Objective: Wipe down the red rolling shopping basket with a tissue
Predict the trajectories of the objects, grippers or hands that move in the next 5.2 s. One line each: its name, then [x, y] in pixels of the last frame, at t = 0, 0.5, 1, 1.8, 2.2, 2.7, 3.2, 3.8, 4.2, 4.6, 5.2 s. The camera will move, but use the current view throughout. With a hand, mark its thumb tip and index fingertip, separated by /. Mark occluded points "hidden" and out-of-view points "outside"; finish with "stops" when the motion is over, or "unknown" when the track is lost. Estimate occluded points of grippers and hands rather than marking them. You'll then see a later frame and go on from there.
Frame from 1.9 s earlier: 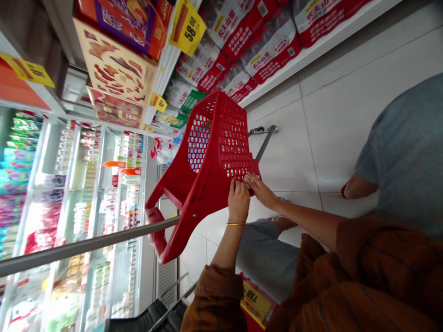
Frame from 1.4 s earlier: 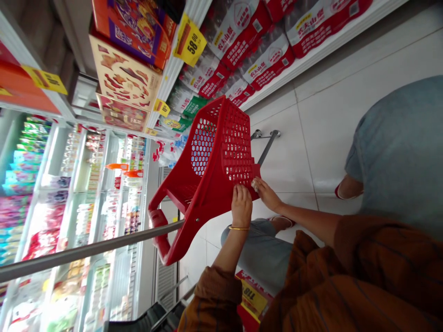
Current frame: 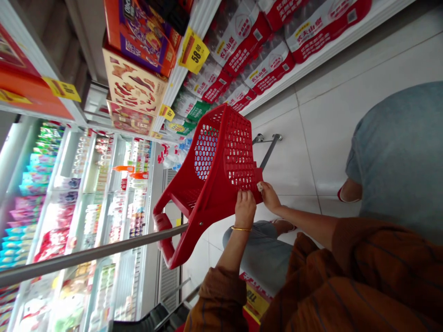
red rolling shopping basket: [215, 179] [215, 180] [215, 183] [212, 182] [212, 185] stops
crumpled white tissue: [260, 186] [247, 184] [252, 186] [240, 179] [247, 188] [246, 186] [252, 188] [237, 185] [234, 185] [240, 185] [231, 183]
left hand: [251, 199]/[250, 192] [253, 201]/[252, 191] [253, 205]/[252, 196] [244, 194]/[241, 184] [243, 200]/[241, 191] [245, 201]/[242, 192] [244, 203]/[242, 193] [245, 202]/[242, 190] [245, 204]/[242, 192] [247, 201]/[241, 190] [222, 194]/[211, 182]
right hand: [263, 188]/[258, 181] [250, 187]/[244, 178] [255, 189]/[249, 180] [244, 184]/[236, 176] [251, 193]/[244, 185] [249, 189]/[244, 180] [257, 193]/[250, 185] [241, 189]/[233, 182] [237, 192]/[230, 186] [244, 192]/[236, 184] [234, 191]/[225, 183]

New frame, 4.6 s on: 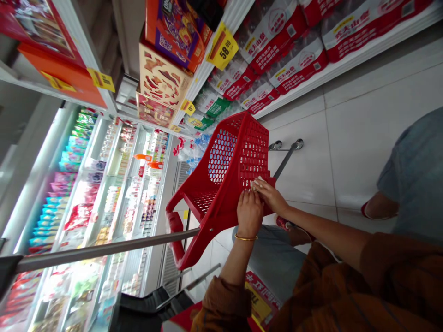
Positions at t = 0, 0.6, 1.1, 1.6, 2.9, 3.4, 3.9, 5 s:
red rolling shopping basket: [227, 184] [227, 183] [227, 183] [227, 184] [223, 186] [221, 187] [220, 190] [225, 188]
crumpled white tissue: [255, 184] [247, 181] [242, 181] [247, 182] [234, 172] [235, 168] [236, 167] [249, 179]
left hand: [262, 202]/[256, 190] [238, 191]/[227, 178] [236, 192]/[228, 179] [235, 192]/[227, 178] [235, 193]/[227, 182] [237, 197]/[227, 185] [236, 199]/[227, 187] [241, 190]/[232, 176]
right hand: [258, 192]/[252, 184] [250, 190]/[242, 181] [245, 192]/[238, 182] [251, 193]/[245, 183] [236, 190]/[226, 181] [239, 177]/[227, 174] [236, 176]/[227, 175] [253, 190]/[244, 184]

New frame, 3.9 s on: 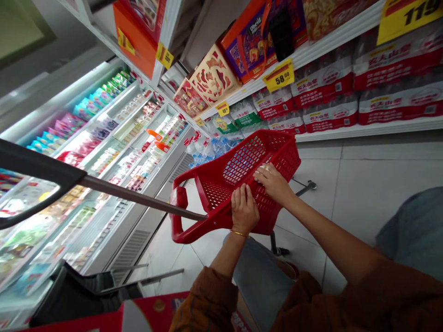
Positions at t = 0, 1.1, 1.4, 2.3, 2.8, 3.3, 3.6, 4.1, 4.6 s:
red rolling shopping basket: [240, 186] [247, 186] [248, 186] [252, 185] [252, 181] [257, 175] stops
crumpled white tissue: [262, 172] [270, 186] [274, 198] [279, 192] [268, 188] [276, 192] [283, 193] [275, 184] [276, 191]
left hand: [252, 200]/[248, 186] [260, 193]/[257, 178] [262, 195]/[256, 178] [263, 196]/[260, 178] [265, 188]/[260, 173] [269, 182]/[264, 166] stops
right hand: [260, 179]/[251, 176] [268, 198]/[266, 188] [273, 209]/[268, 200] [273, 198]/[270, 194] [262, 198]/[261, 187] [272, 200]/[274, 190] [279, 200]/[283, 190] [269, 193]/[275, 183] [271, 198]/[276, 189]

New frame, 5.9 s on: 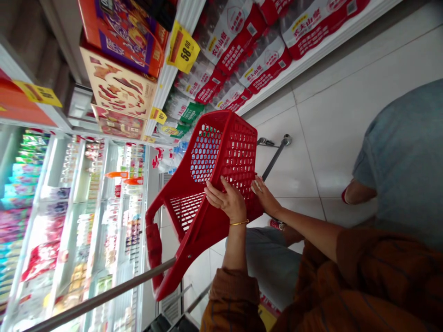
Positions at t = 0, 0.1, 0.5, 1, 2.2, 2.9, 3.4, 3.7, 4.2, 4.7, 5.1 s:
crumpled white tissue: [255, 183] [254, 183] [244, 183] [246, 183] [232, 175] [249, 180] [233, 175] [219, 169] [225, 175] [236, 176] [218, 171]
left hand: [230, 186]/[221, 177] [230, 186]/[221, 178] [232, 185]/[221, 179] [230, 187]/[221, 179] [229, 187]/[220, 179] [230, 187]/[215, 180] [229, 186]/[211, 181] [221, 189]/[211, 180] [222, 187]/[209, 180] [228, 185]/[209, 177] [221, 188]/[210, 179]
right hand: [255, 192]/[252, 182] [255, 192]/[252, 181] [243, 191]/[241, 179] [247, 193]/[244, 184] [234, 188]/[226, 178] [254, 186]/[248, 174] [235, 184]/[229, 172] [220, 186]/[209, 178] [229, 186]/[219, 178] [241, 186]/[232, 179] [220, 186]/[209, 179]

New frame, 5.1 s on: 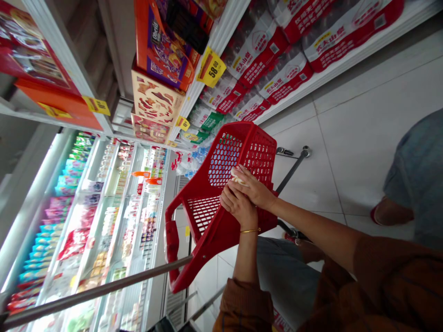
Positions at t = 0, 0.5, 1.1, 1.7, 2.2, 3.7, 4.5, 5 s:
crumpled white tissue: [237, 176] [238, 169] [244, 168] [245, 174] [260, 184] [267, 180] [255, 179] [260, 177]
left hand: [238, 193]/[229, 183] [246, 193]/[229, 184] [246, 197]/[228, 188] [241, 190]/[234, 175] [241, 189]/[233, 173] [243, 188]/[232, 170] stops
right hand: [238, 190]/[228, 184] [243, 180]/[232, 172] [249, 176]/[237, 168] [248, 186]/[240, 177] [263, 193]/[256, 185] [267, 190]/[261, 181] [254, 188]/[250, 176] [259, 188]/[254, 178]

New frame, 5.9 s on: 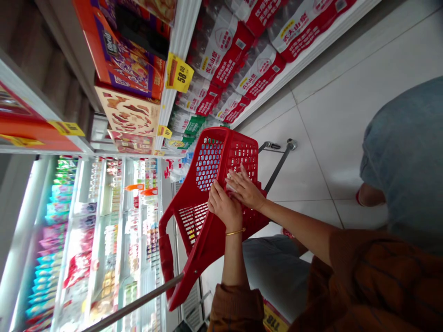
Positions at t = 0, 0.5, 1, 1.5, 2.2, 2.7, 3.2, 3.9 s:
red rolling shopping basket: [215, 201] [216, 202] [216, 203] [215, 205] [213, 205] [212, 207] [209, 210] [209, 213]
crumpled white tissue: [231, 181] [238, 181] [221, 181] [222, 178] [224, 167] [219, 178] [227, 158] [224, 167]
left hand: [228, 194]/[214, 181] [230, 196]/[215, 182] [227, 199]/[217, 186] [228, 200]/[217, 187] [228, 203]/[217, 189] [229, 204]/[217, 191] [232, 202]/[216, 193] [232, 195]/[220, 179]
right hand: [230, 192]/[225, 179] [241, 189]/[234, 182] [226, 195]/[214, 188] [226, 190]/[215, 186] [228, 176]/[216, 171] [224, 189]/[213, 186] [230, 168]/[220, 169] [230, 178]/[216, 174]

